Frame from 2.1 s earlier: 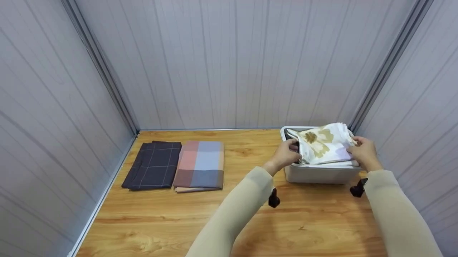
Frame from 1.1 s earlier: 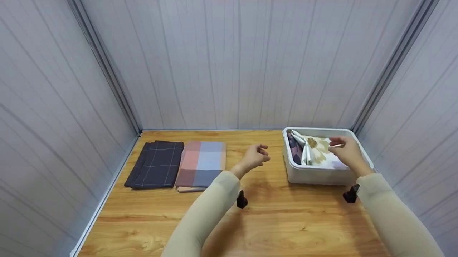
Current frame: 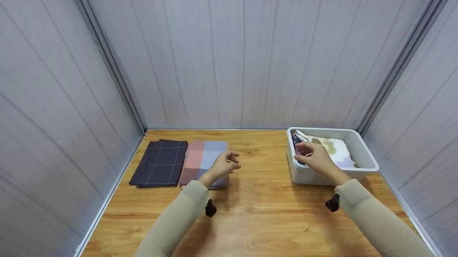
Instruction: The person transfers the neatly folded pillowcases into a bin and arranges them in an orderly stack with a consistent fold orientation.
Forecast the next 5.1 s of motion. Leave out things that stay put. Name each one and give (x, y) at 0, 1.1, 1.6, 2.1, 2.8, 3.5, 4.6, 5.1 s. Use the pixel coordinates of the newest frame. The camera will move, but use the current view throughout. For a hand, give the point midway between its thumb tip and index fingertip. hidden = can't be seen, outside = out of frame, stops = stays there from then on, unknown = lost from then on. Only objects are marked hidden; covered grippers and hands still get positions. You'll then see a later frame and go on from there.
pink and blue plaid pillowcase: (204, 163) (204, 163) (207, 164) (207, 163) (208, 163) (220, 169) (234, 179) (236, 180)

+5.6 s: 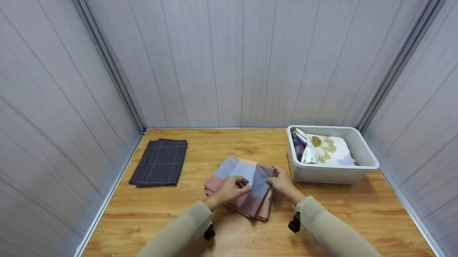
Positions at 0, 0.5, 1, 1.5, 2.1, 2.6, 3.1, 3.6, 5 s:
pink and blue plaid pillowcase: (243, 188) (246, 189) (249, 190) (252, 190) (252, 189) (250, 189) (251, 192) (250, 179) (267, 157)
left hand: (248, 185) (230, 169) (223, 165) (226, 173) (227, 171) (224, 170) (222, 176) (223, 168) (237, 149)
right hand: (264, 173) (265, 173) (267, 175) (271, 176) (273, 172) (271, 180) (272, 183) (273, 174) (292, 152)

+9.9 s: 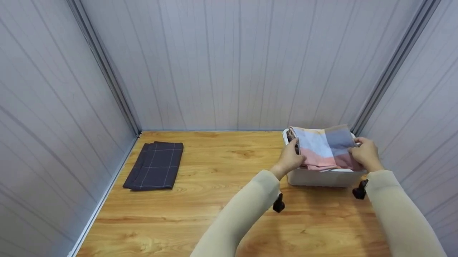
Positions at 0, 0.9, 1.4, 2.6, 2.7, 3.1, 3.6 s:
left hand: (299, 147) (290, 149) (275, 150) (245, 158) (243, 159) (234, 163) (218, 168)
right hand: (348, 144) (339, 146) (318, 144) (293, 148) (292, 149) (289, 155) (286, 161)

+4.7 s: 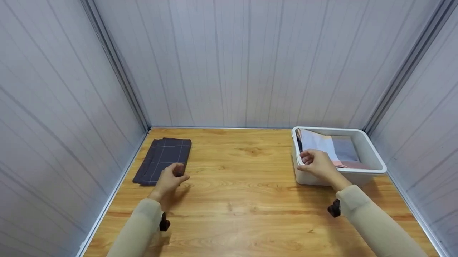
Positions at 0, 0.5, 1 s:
left hand: (183, 170) (178, 175) (176, 176)

